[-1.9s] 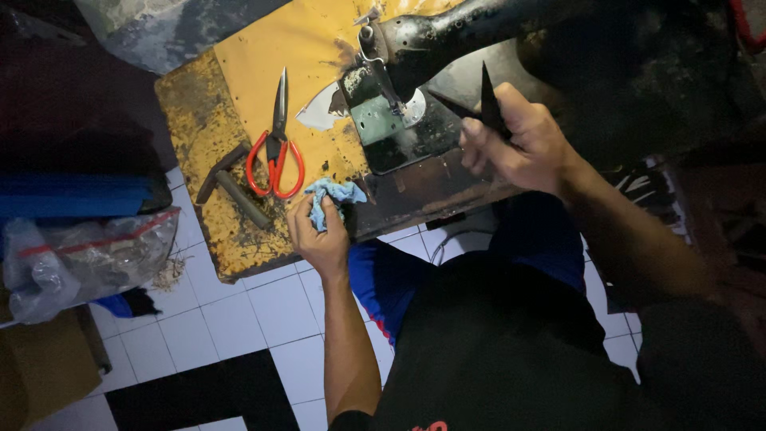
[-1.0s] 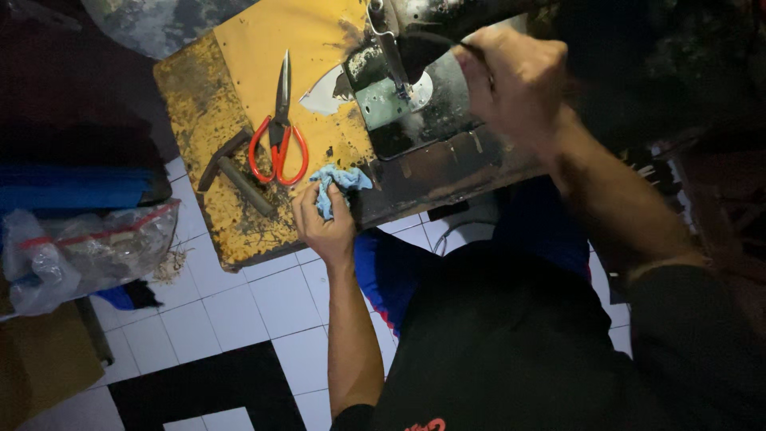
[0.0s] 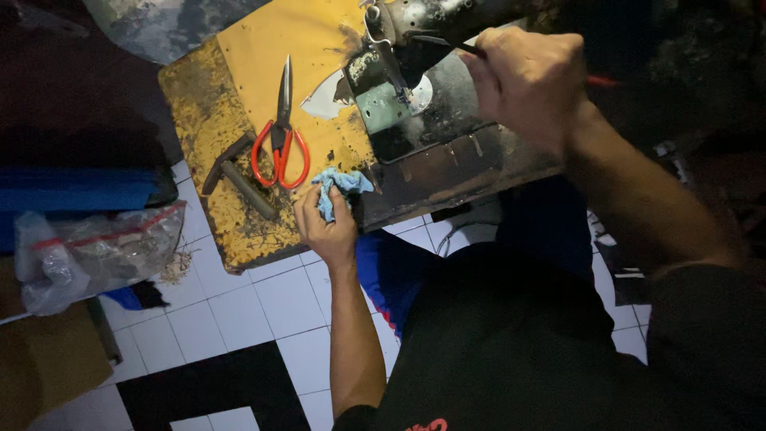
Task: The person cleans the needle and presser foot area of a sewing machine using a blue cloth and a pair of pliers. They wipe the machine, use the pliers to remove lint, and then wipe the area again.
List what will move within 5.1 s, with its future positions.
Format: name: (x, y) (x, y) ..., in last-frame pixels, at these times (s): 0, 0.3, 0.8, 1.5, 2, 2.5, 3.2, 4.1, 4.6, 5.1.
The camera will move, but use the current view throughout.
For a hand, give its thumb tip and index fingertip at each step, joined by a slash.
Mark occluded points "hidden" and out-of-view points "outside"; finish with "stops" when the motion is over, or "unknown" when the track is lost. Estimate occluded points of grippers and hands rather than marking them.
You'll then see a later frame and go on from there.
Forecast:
red-handled pliers with dark jaws: (479, 54) (474, 64) (481, 55) (488, 54) (469, 75) (477, 67) (481, 76) (482, 56) (473, 58) (478, 63)
right hand: (465, 55)/(479, 51) (459, 58)/(470, 59) (464, 55)/(476, 56) (466, 56)/(478, 55) (452, 74)/(467, 80) (461, 70)/(477, 70) (461, 65)/(474, 64) (462, 59)/(480, 58) (462, 55)/(478, 59) (457, 62)/(483, 61)

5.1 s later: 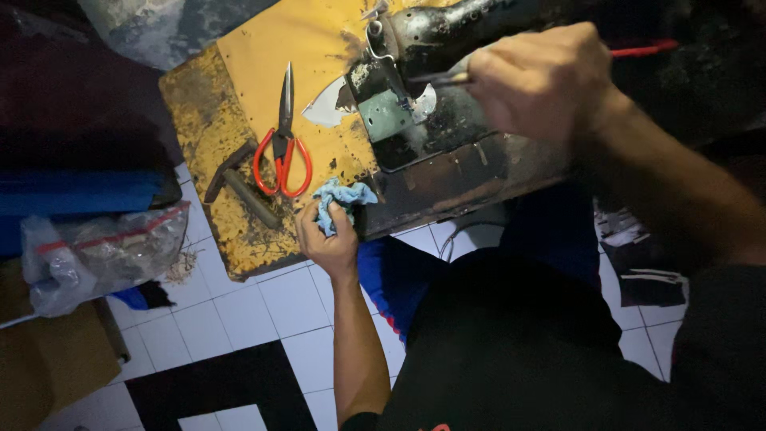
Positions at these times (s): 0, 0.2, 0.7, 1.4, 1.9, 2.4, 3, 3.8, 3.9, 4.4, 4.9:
light blue cloth: (340, 198) (338, 197) (342, 198) (341, 199) (353, 205) (430, 217) (299, 222) (390, 183) (394, 184) (348, 197) (338, 196)
red-handled pliers with dark jaws: (481, 73) (475, 55) (479, 62) (476, 70) (477, 77) (480, 87) (481, 73) (450, 161) (432, 174) (430, 170) (385, 183)
left hand: (330, 205)/(318, 202) (330, 205)/(318, 202) (332, 205)/(321, 204) (330, 205)/(319, 201) (343, 211)/(333, 205) (419, 215)/(413, 206) (292, 233)/(282, 222) (386, 215)/(383, 191) (397, 212)/(394, 186) (332, 210)/(325, 192) (320, 225)/(321, 212)
right hand: (460, 72)/(487, 70) (457, 64)/(484, 56) (459, 62)/(478, 56) (466, 68)/(484, 63) (460, 73)/(482, 68) (470, 73)/(487, 75) (476, 75)/(498, 77) (433, 164)/(444, 159) (419, 177)/(432, 171) (420, 181)/(435, 175) (380, 191)/(395, 182)

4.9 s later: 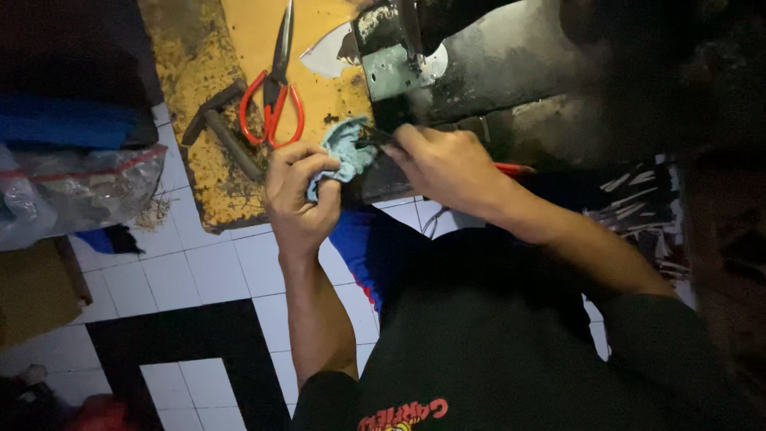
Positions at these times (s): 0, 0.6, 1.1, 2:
light blue cloth: (345, 150) (315, 162) (325, 162) (331, 153)
red-handled pliers with dark jaws: (395, 142) (420, 127) (510, 23) (515, 12)
left hand: (322, 179)/(326, 165) (295, 182)/(298, 166) (297, 179)/(295, 164) (302, 170)/(303, 157)
right hand: (389, 150)/(406, 142) (416, 141)/(435, 137) (507, 23)/(517, 20) (507, 19)/(510, 13)

